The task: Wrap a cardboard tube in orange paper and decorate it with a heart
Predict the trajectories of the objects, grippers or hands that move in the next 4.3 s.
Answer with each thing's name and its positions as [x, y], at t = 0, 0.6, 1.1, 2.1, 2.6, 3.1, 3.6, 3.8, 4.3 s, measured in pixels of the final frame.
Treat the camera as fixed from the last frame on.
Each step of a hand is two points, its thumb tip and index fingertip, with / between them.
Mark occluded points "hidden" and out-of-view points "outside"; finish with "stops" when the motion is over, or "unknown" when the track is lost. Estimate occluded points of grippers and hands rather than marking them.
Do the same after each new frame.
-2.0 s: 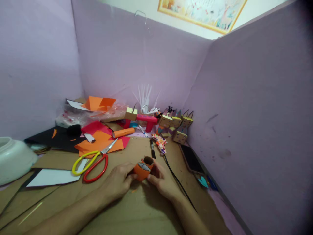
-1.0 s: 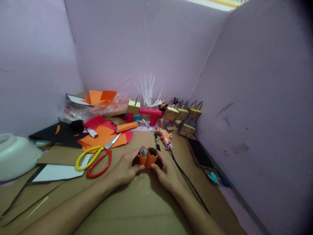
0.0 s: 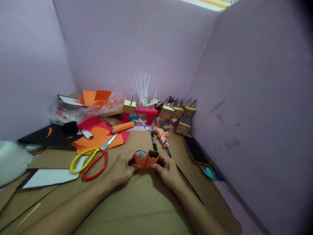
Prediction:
orange tube with pale gray interior: [141, 159] [137, 155] [132, 158] [126, 154] [140, 164] [146, 157] [145, 156] [150, 153] [145, 156]
orange tube with brown interior: [152, 159] [153, 156] [146, 158] [142, 145] stops
left hand: [140, 165]/[143, 161] [140, 155]/[139, 157] [136, 157]/[133, 163] [128, 152]/[125, 159] [142, 167]/[143, 166] [134, 152]/[136, 164] [138, 161]/[139, 166] [135, 163]/[131, 176] [144, 166]/[141, 175]
right hand: [151, 165]/[147, 154] [154, 157]/[151, 147] [148, 157]/[143, 150] [139, 137]/[138, 136] [140, 158]/[141, 148] [144, 150]/[142, 153] [145, 149]/[143, 150] [150, 146]/[149, 147] [147, 148]/[145, 150]

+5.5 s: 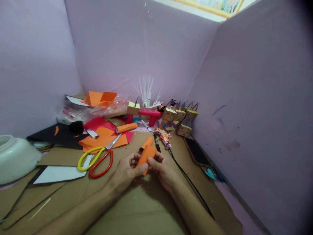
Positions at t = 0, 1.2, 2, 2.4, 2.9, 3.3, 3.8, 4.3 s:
left hand: [149, 165]/[145, 161] [139, 163]/[141, 154] [141, 168]/[149, 160] [145, 165]/[150, 163] [151, 167]/[148, 169] [145, 161]/[145, 172] [152, 170]/[148, 171] unknown
right hand: [147, 159]/[144, 153] [146, 165]/[152, 151] [148, 166]/[146, 167] [148, 162]/[153, 150] [149, 155]/[148, 150] [152, 158]/[143, 152] [145, 161]/[146, 153] [143, 169]/[145, 154]

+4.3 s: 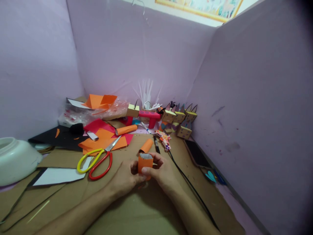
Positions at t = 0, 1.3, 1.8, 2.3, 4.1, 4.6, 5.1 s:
orange tube with pale gray interior: [145, 165] [126, 153] [126, 154] [125, 150] hidden hidden [135, 159]
orange tube with brown interior: [146, 146] [146, 146] [146, 146] [131, 143] stops
black marker: [156, 145] [156, 145] [150, 141] [136, 136] [139, 137] stops
white pen with blue band: [146, 128] [146, 128] [146, 128] [146, 128] [142, 123] [143, 129] [146, 153]
right hand: [141, 170]/[144, 156] [171, 145]/[170, 146] [152, 151]/[151, 149] [133, 139]/[134, 137] [142, 126]/[144, 123] [143, 131]/[148, 131] [176, 168]/[173, 165]

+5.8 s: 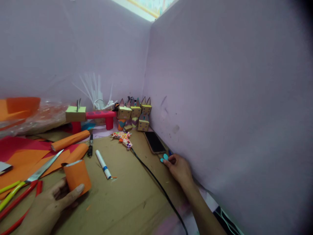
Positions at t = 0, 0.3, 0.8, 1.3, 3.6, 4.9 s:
orange tube with pale gray interior: [78, 178] [79, 176] [78, 185] [80, 179] [104, 178] [97, 187]
turquoise paper heart: [164, 159] [155, 156] [88, 171] [84, 180] [108, 179] [101, 190]
scissors with yellow and red handles: [21, 189] [21, 189] [21, 189] [21, 189] hidden [55, 201]
left hand: [83, 181]/[81, 177] [85, 180]/[82, 172] [85, 191]/[86, 177] [86, 190]/[86, 177] unknown
right hand: [165, 159]/[167, 161] [155, 161]/[156, 160] [83, 178]/[91, 179] [83, 184]/[88, 192] [103, 176]/[97, 177] [94, 186]/[90, 187]

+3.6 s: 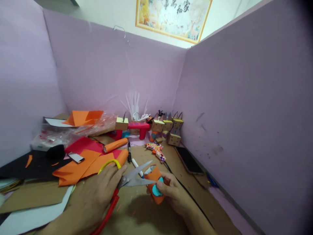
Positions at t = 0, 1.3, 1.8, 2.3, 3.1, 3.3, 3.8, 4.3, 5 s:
orange tube with pale gray interior: [156, 185] [152, 192] [152, 185] [146, 185] [143, 184] [142, 186] [141, 186] [138, 182] [142, 189]
turquoise paper heart: [158, 187] [153, 196] [154, 190] [147, 190] [142, 183] [141, 186] [140, 185] [140, 184] [142, 186]
scissors with yellow and red handles: hidden [118, 194] [104, 181] [79, 180] [83, 186] stops
right hand: [157, 183]/[148, 183] [153, 190]/[143, 190] [154, 187]/[145, 181] [148, 186]/[142, 176] [138, 179]/[139, 179] [139, 182]/[137, 181] [141, 180]/[147, 184] [142, 181]/[148, 184] [144, 181]/[151, 185]

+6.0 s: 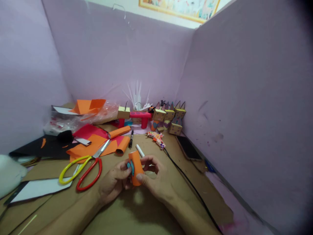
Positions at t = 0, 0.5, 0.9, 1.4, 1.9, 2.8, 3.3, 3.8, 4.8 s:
orange tube with pale gray interior: [136, 169] [135, 162] [138, 169] [140, 172] [142, 169] [139, 170] [152, 149] [149, 154] [142, 165]
orange tube with brown interior: [123, 145] [123, 145] [123, 145] [123, 145] [123, 145] [123, 145] [126, 141] [121, 150] [131, 164]
turquoise paper heart: [131, 168] [133, 168] [138, 170] [141, 170] [142, 168] [140, 169] [156, 156] hidden hidden
left hand: [136, 167]/[141, 162] [136, 168]/[138, 159] [140, 172]/[142, 163] [143, 175]/[143, 170] [143, 178]/[144, 172] [143, 173]/[142, 172] [129, 142]/[124, 142] [126, 148]/[126, 142] [132, 174]/[137, 159]
right hand: [135, 175]/[140, 164] [139, 176]/[138, 161] [138, 172]/[135, 164] [139, 167]/[139, 169] [140, 165]/[140, 167] [137, 167]/[137, 166] [153, 154]/[153, 143] unknown

